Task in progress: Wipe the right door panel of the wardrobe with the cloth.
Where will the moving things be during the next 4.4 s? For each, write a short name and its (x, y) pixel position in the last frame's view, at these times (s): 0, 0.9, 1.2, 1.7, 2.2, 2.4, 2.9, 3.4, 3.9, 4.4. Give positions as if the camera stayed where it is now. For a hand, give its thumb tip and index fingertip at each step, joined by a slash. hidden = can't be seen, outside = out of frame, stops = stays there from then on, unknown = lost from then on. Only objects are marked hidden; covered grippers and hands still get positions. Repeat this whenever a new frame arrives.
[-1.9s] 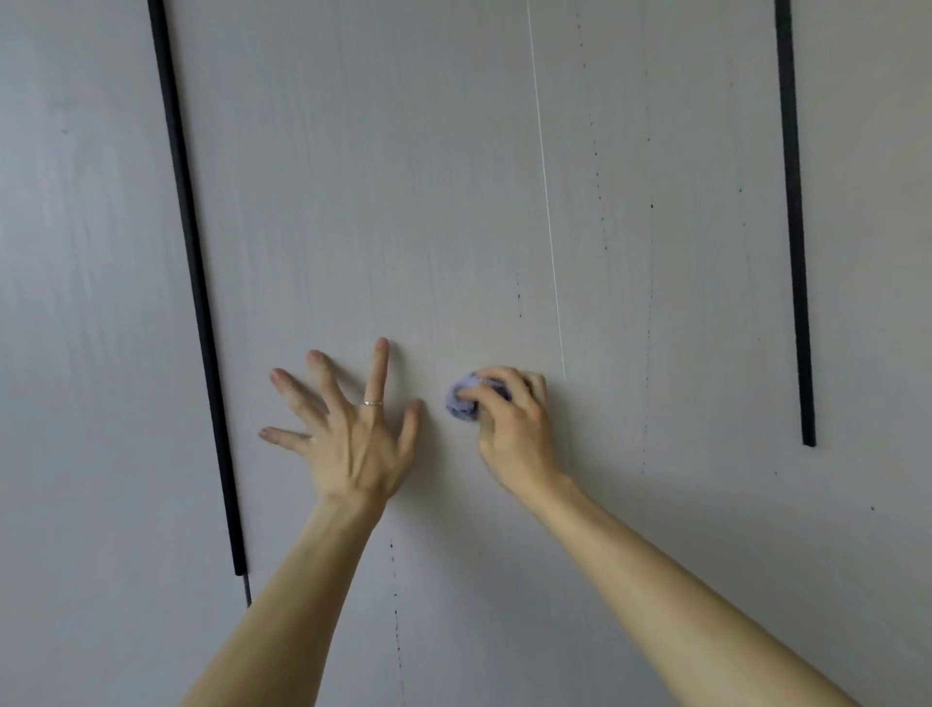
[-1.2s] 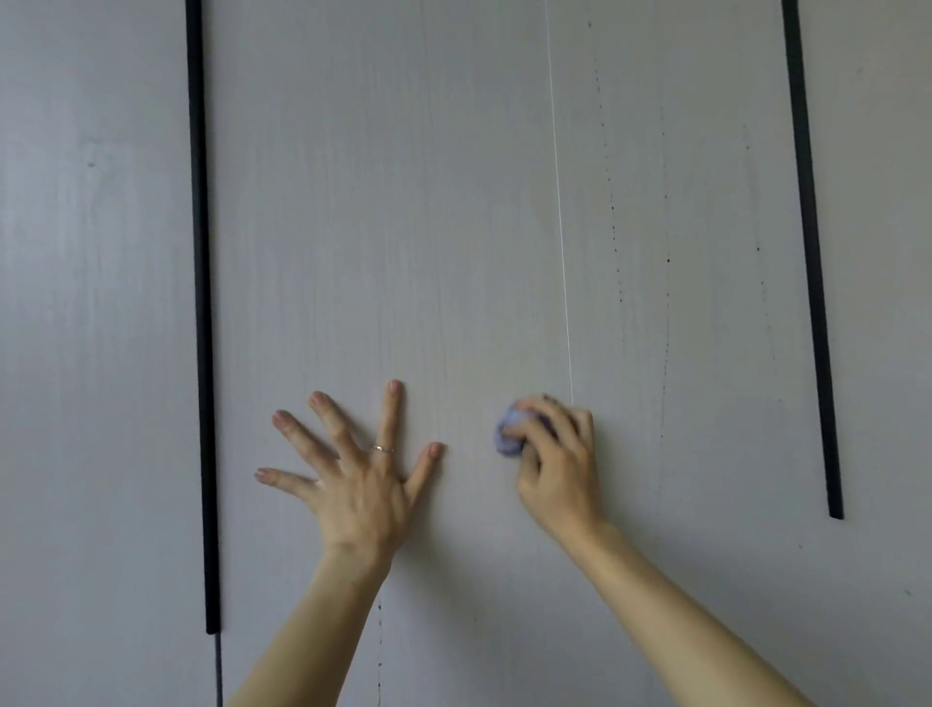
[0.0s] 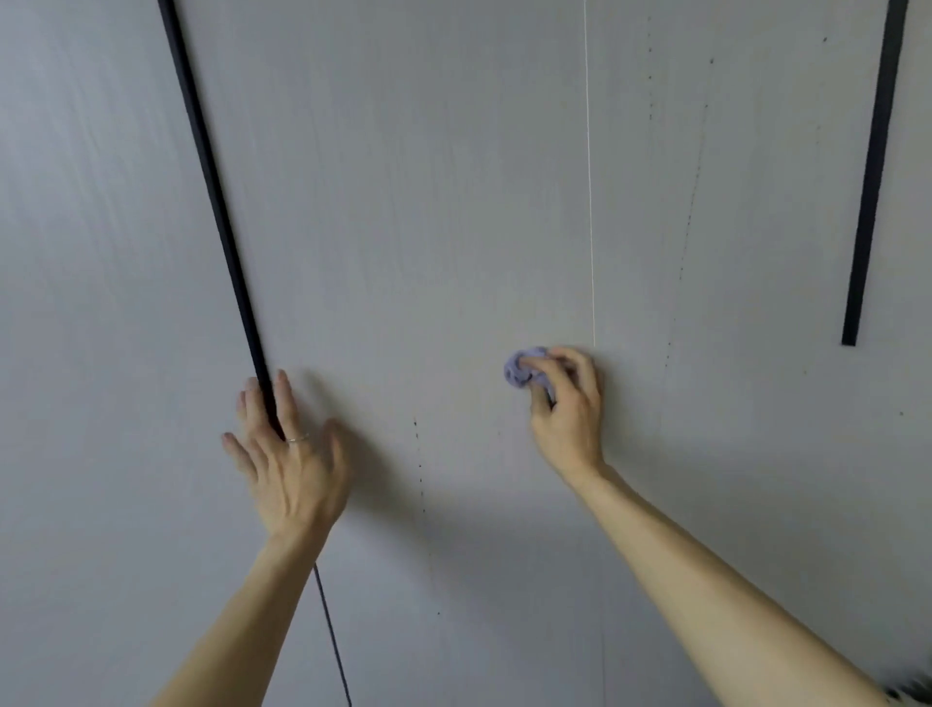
light purple cloth: (530, 369) (420, 378) (419, 393) (483, 472) (547, 477) (554, 496) (411, 542) (401, 452) (472, 404) (373, 510)
left hand: (329, 426)/(276, 376) (313, 438)/(261, 401) (314, 440)/(263, 400) (314, 441)/(265, 400) (315, 440)/(262, 400) (318, 440)/(265, 398) (320, 453)/(272, 414) (337, 523)/(289, 475) (285, 565)/(254, 505) (313, 585)/(288, 535)
right hand: (543, 385)/(528, 363) (437, 388)/(419, 370) (439, 393)/(411, 389) (503, 476)/(473, 471) (561, 488)/(541, 468) (569, 517)/(547, 493) (424, 541)/(397, 536) (417, 457)/(399, 443) (470, 415)/(474, 395) (387, 523)/(370, 506)

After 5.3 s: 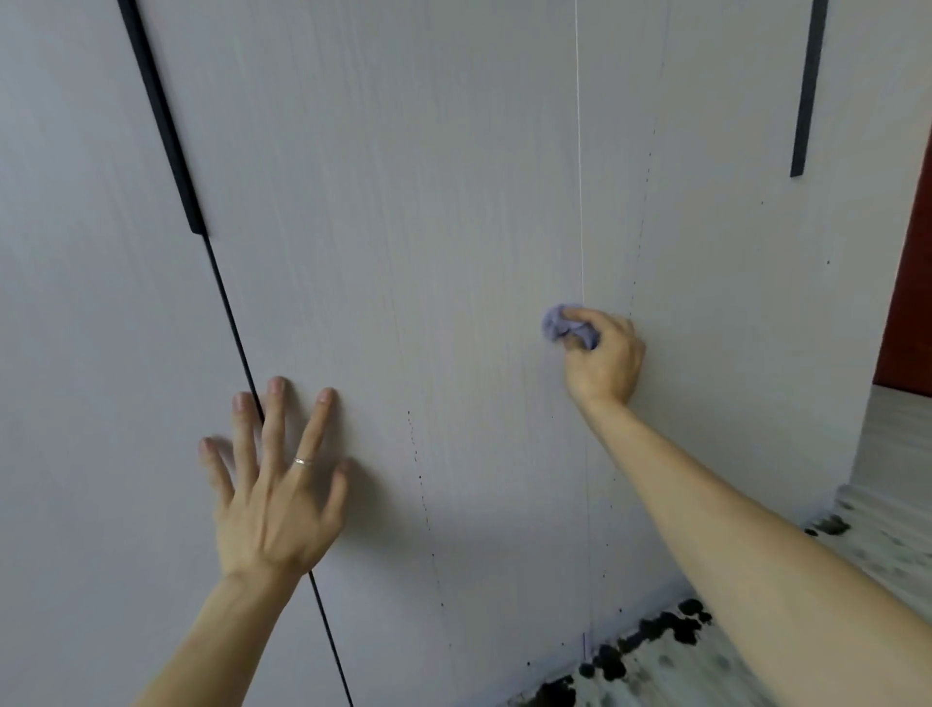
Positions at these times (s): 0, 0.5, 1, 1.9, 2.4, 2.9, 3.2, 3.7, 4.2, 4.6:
light purple cloth: (569, 327) (533, 411) (556, 475) (479, 305) (426, 367) (411, 457) (388, 403) (337, 437) (298, 365) (338, 539)
left hand: (341, 463)/(315, 393) (347, 481)/(321, 417) (347, 466)/(314, 414) (347, 483)/(323, 425) (340, 498)/(323, 439) (323, 516)/(312, 457) (307, 535)/(272, 478) (292, 572)/(261, 511) (290, 570)/(260, 512) (281, 579)/(257, 514)
right hand: (577, 340)/(563, 313) (544, 427)/(526, 405) (570, 492)/(551, 471) (497, 327)/(477, 298) (444, 378)/(422, 361) (430, 465)/(402, 450) (406, 408)/(384, 401) (358, 438)/(331, 429) (319, 379)/(290, 358) (351, 536)/(322, 537)

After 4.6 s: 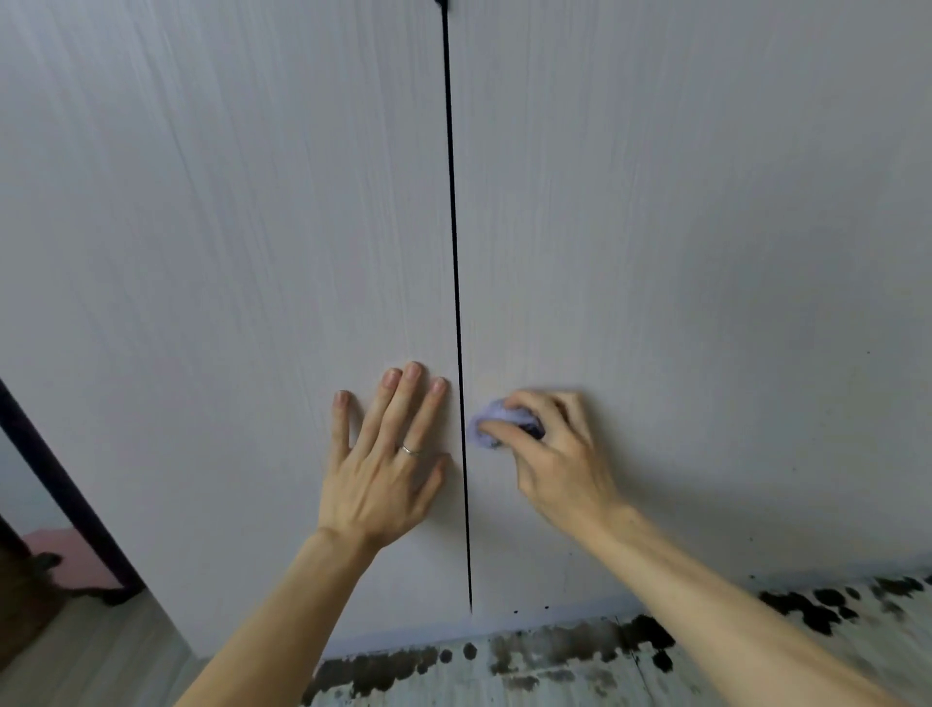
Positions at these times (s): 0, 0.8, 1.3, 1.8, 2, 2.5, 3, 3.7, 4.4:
light purple cloth: (504, 424) (603, 347) (577, 507) (613, 468) (587, 527) (723, 508) (712, 509) (690, 564) (630, 598)
left hand: (438, 448)/(427, 379) (472, 462)/(481, 391) (505, 465)/(494, 394) (515, 462)/(495, 393) (525, 461)/(494, 395) (530, 463)/(495, 403) stops
right hand: (520, 425)/(487, 418) (624, 369)/(602, 342) (574, 527)/(555, 514) (620, 492)/(604, 469) (597, 550)/(575, 529) (709, 520)/(722, 496) (704, 522)/(710, 503) (689, 574)/(689, 550) (626, 611)/(635, 591)

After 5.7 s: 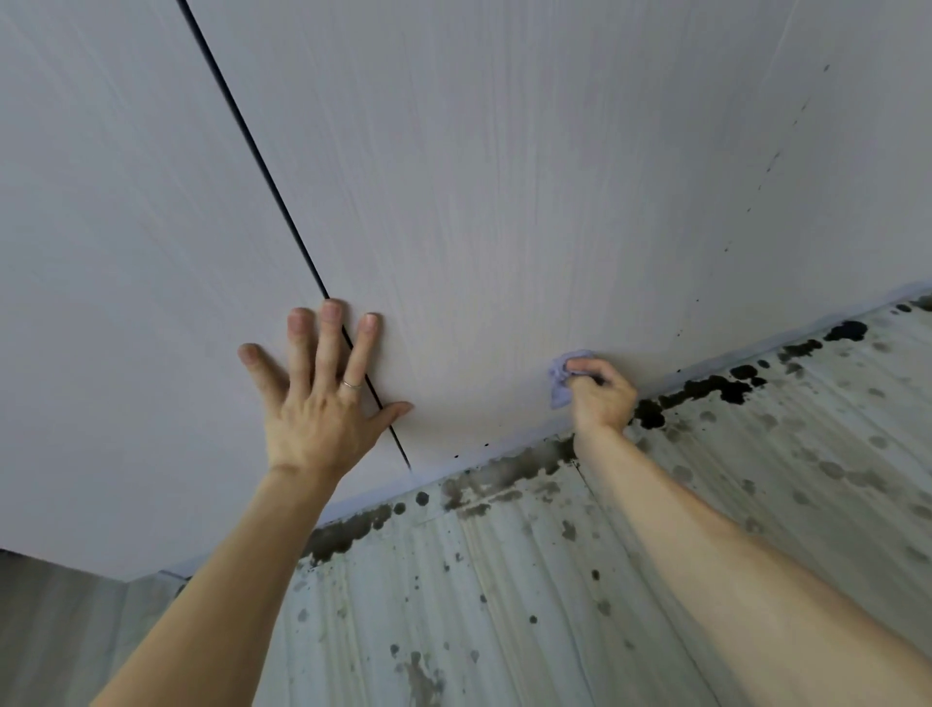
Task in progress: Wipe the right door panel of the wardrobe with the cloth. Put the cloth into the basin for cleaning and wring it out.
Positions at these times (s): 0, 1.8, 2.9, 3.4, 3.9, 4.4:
light purple cloth: (572, 376) (490, 446) (559, 418) (466, 296) hidden hidden
left hand: (404, 399)/(359, 310) (404, 398)/(361, 316) (410, 397)/(360, 316) (316, 437)/(345, 329) unknown
right hand: (571, 387)/(567, 365) (497, 447)/(490, 433) (565, 421)/(565, 403) (456, 318)/(467, 278) unknown

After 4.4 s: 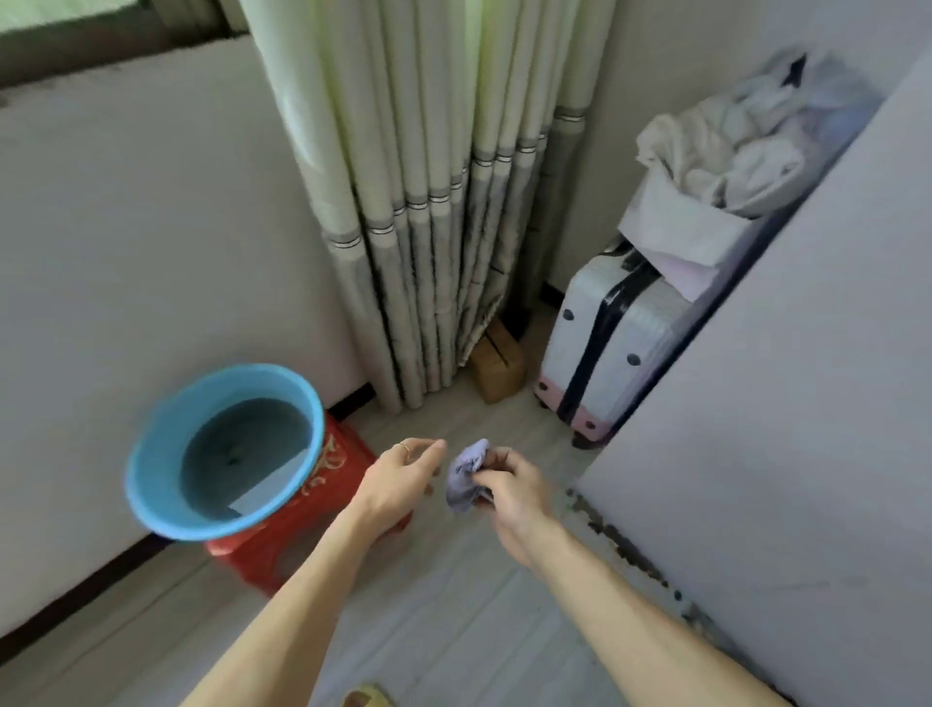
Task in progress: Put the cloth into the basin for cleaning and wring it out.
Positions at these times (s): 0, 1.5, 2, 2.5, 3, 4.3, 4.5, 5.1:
light purple cloth: (467, 475) (234, 458) (217, 462) (191, 470) (215, 466) (252, 452) (252, 447) (266, 425)
left hand: (442, 444)/(446, 451) (206, 458)/(217, 465) (183, 453)/(213, 470) (191, 452)/(200, 463) (198, 462)/(210, 464) (177, 511)/(175, 494) stops
right hand: (471, 486)/(475, 472) (230, 454)/(247, 448) (203, 418)/(231, 420) (186, 433)/(186, 466) (215, 451)/(224, 456) (242, 449)/(251, 439) (232, 432)/(242, 432) (257, 417)/(254, 436)

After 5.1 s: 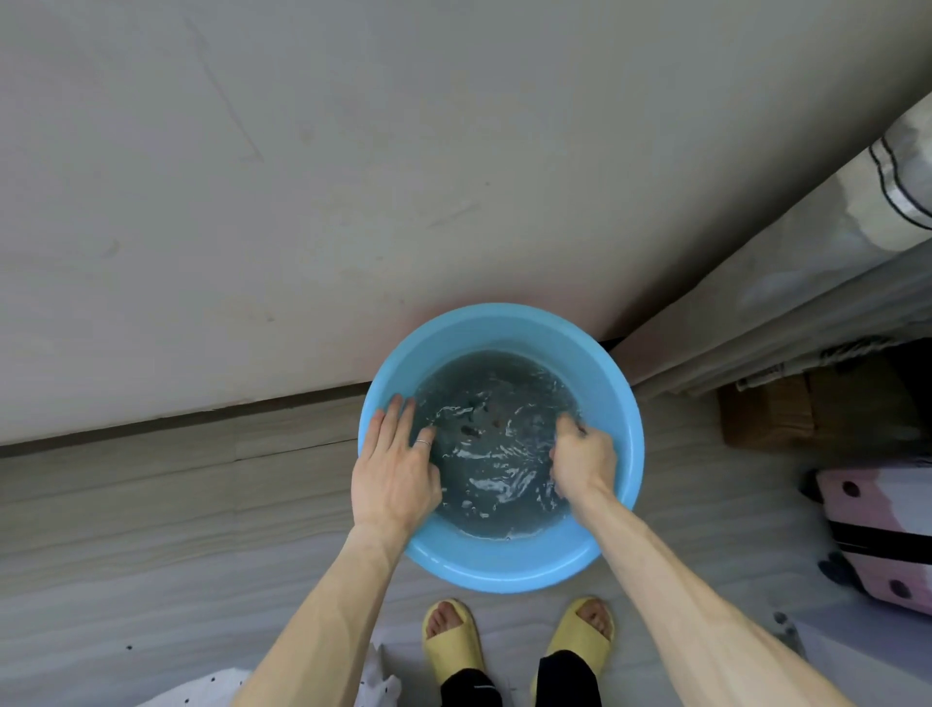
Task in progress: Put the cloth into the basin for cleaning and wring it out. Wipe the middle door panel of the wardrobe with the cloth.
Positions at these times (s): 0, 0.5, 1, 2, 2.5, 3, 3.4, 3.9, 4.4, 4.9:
light purple cloth: (577, 442) (523, 439) (467, 409) (479, 404) (477, 405) (629, 439) hidden hidden hidden hidden
left hand: (416, 473)/(421, 440) (459, 435)/(455, 423) (488, 403)/(478, 395) (485, 390)/(476, 424) (479, 399)/(475, 428) (651, 451)/(617, 466) unknown
right hand: (562, 415)/(558, 452) (544, 411)/(515, 420) (542, 403)/(531, 401) (561, 425)/(586, 396) (556, 427)/(582, 397) (808, 547)/(814, 507) unknown

